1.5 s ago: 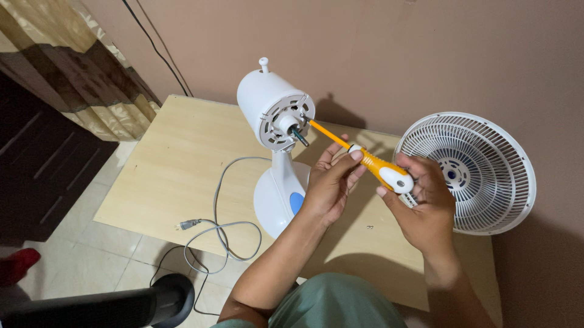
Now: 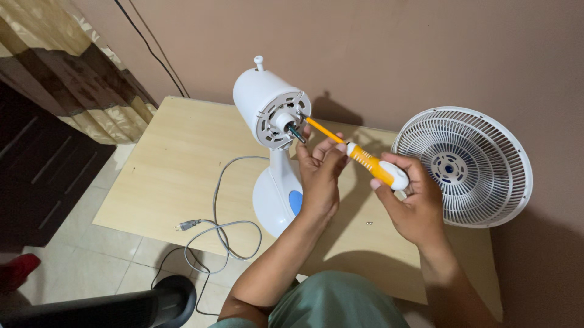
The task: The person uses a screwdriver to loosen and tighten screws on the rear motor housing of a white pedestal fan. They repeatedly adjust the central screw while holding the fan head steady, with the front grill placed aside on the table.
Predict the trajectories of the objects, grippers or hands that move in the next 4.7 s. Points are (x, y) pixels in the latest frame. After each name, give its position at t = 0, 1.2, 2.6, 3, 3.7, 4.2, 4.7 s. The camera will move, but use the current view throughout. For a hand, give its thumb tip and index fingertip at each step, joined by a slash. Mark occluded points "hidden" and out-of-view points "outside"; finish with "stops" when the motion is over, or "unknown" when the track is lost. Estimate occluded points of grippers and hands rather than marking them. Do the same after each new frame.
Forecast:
orange and white screwdriver: (362, 157) (363, 152) (359, 155) (366, 154) (424, 180) (469, 207) (462, 217)
small metal screw: (302, 116) (302, 116) (299, 115) (304, 115) (348, 192) (366, 223) (369, 226)
left hand: (340, 149)/(312, 127) (333, 141)/(300, 119) (326, 136)/(299, 119) (327, 137)/(303, 118) (335, 142)/(331, 139) (357, 223)/(356, 220) (366, 230)/(364, 228)
right hand: (374, 182)/(385, 158) (376, 176)/(389, 150) (368, 176)/(375, 154) (375, 174)/(381, 160) (436, 202)/(448, 187) (481, 230)/(488, 215) (475, 240)/(481, 221)

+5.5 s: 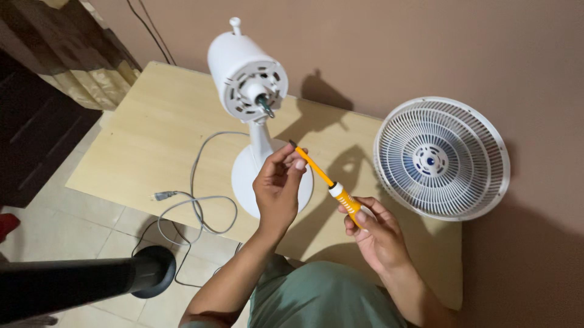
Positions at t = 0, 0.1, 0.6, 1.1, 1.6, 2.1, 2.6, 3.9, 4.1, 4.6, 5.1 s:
orange and white screwdriver: (335, 189) (329, 183) (297, 136) (294, 131) (283, 125) (293, 118) (290, 104) (284, 127) (283, 125) (290, 124) (293, 125)
left hand: (299, 164)/(293, 147) (293, 152)/(287, 134) (260, 99)/(256, 83) (258, 96)/(258, 86) (248, 96)/(241, 75) (252, 98)/(250, 81) (248, 96)/(249, 81) (283, 137)/(305, 104) (291, 130)/(310, 115) (285, 131)/(307, 104) (292, 131)/(305, 109)
right hand: (361, 213)/(353, 202) (352, 209)/(348, 195) (308, 164)/(315, 143) (302, 155)/(309, 140) (298, 138)/(300, 138) (303, 135)/(311, 130) (301, 130)/(295, 115) (305, 178)/(307, 143) (310, 179)/(292, 149) (313, 172)/(321, 137) (300, 176)/(331, 128)

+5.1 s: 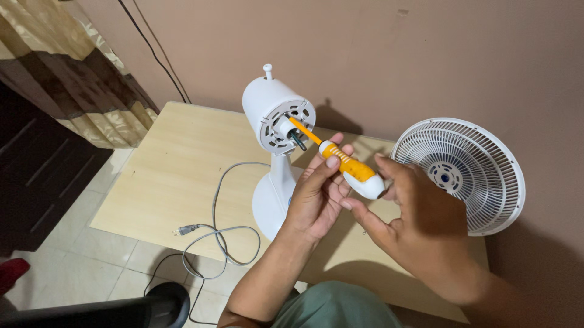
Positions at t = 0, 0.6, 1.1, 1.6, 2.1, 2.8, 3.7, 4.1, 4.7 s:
left hand: (333, 161)/(339, 140) (333, 161)/(346, 145) (338, 173)/(344, 135) (337, 164)/(345, 149) (336, 171)/(346, 135) (340, 176)/(341, 135) (337, 169)/(340, 136) (337, 162)/(339, 146) (336, 161)/(341, 144)
right hand: (354, 204)/(384, 160) (359, 203)/(348, 175) (352, 196)/(374, 167) (361, 203)/(366, 169) (361, 198)/(376, 166) (358, 197)/(377, 166) (363, 197)/(381, 162) (371, 200)/(369, 173) (366, 201)/(377, 170)

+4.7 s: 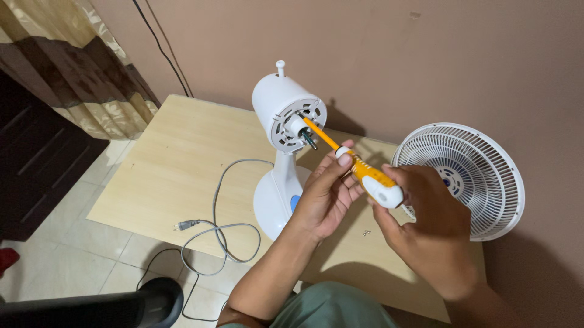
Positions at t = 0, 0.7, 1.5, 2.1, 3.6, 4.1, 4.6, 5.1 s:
orange and white screwdriver: (354, 163) (357, 160) (355, 158) (368, 184) (420, 234) (414, 240) (397, 232) (384, 214)
small metal screw: (298, 113) (299, 113) (301, 115) (303, 141) (372, 236) stops
left hand: (346, 160)/(351, 143) (343, 163)/(321, 150) (323, 145)/(298, 118) (317, 174)/(297, 144) (374, 243)/(372, 241) (381, 237)/(377, 238) (366, 253)/(358, 241) (319, 187)/(279, 176)
right hand: (378, 200)/(391, 170) (367, 188)/(379, 159) (376, 184)/(373, 165) (391, 209)/(390, 189) (438, 248)/(429, 244) (432, 252)/(424, 248) (401, 242)/(402, 234) (388, 227)/(393, 216)

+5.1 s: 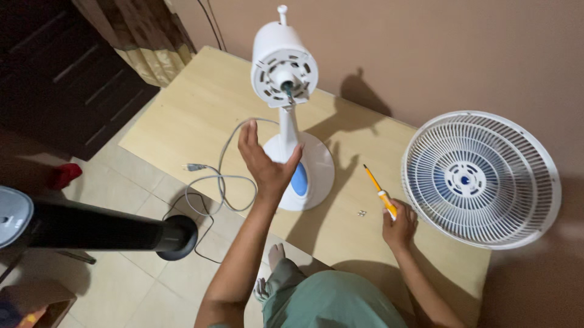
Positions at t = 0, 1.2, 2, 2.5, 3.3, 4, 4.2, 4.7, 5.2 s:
small metal screw: (362, 212) (362, 212) (361, 212) (361, 215) (333, 122) (277, 67) stops
left hand: (300, 145)/(254, 123) (303, 100)/(257, 55) (305, 103)/(249, 55) (303, 103)/(247, 55) (300, 103)/(244, 55) (297, 102)/(241, 55) stops
right hand: (384, 209)/(391, 199) (380, 213)/(392, 203) (362, 216)/(364, 214) (359, 217)/(363, 215) (333, 129)/(334, 121) (279, 73)/(277, 65) (278, 73)/(278, 66) stops

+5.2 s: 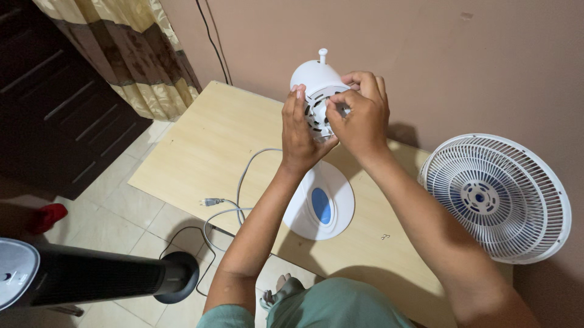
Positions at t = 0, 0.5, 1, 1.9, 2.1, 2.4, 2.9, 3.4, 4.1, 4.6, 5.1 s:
orange and white screwdriver: (404, 216) (404, 216) (404, 216) (404, 216) (404, 216) (404, 216) (404, 216) (404, 216) (406, 213) (405, 208) (423, 182)
left hand: (342, 129)/(300, 91) (344, 129)/(300, 91) (344, 128)/(299, 90) (341, 126)/(300, 90) (340, 126)/(301, 90) (341, 127)/(301, 90) (342, 130)/(304, 89) (345, 132)/(306, 89) (344, 131)/(308, 87) (343, 129)/(305, 86) (346, 130)/(314, 89)
right hand: (329, 104)/(334, 101) (329, 102)/(336, 101) (327, 102)/(336, 102) (329, 102)/(337, 99) (328, 103)/(338, 99) (331, 103)/(337, 98) (344, 105)/(354, 101) (412, 217)/(419, 207) (411, 224)/(415, 213) (403, 217)/(403, 206) (424, 209)/(428, 184)

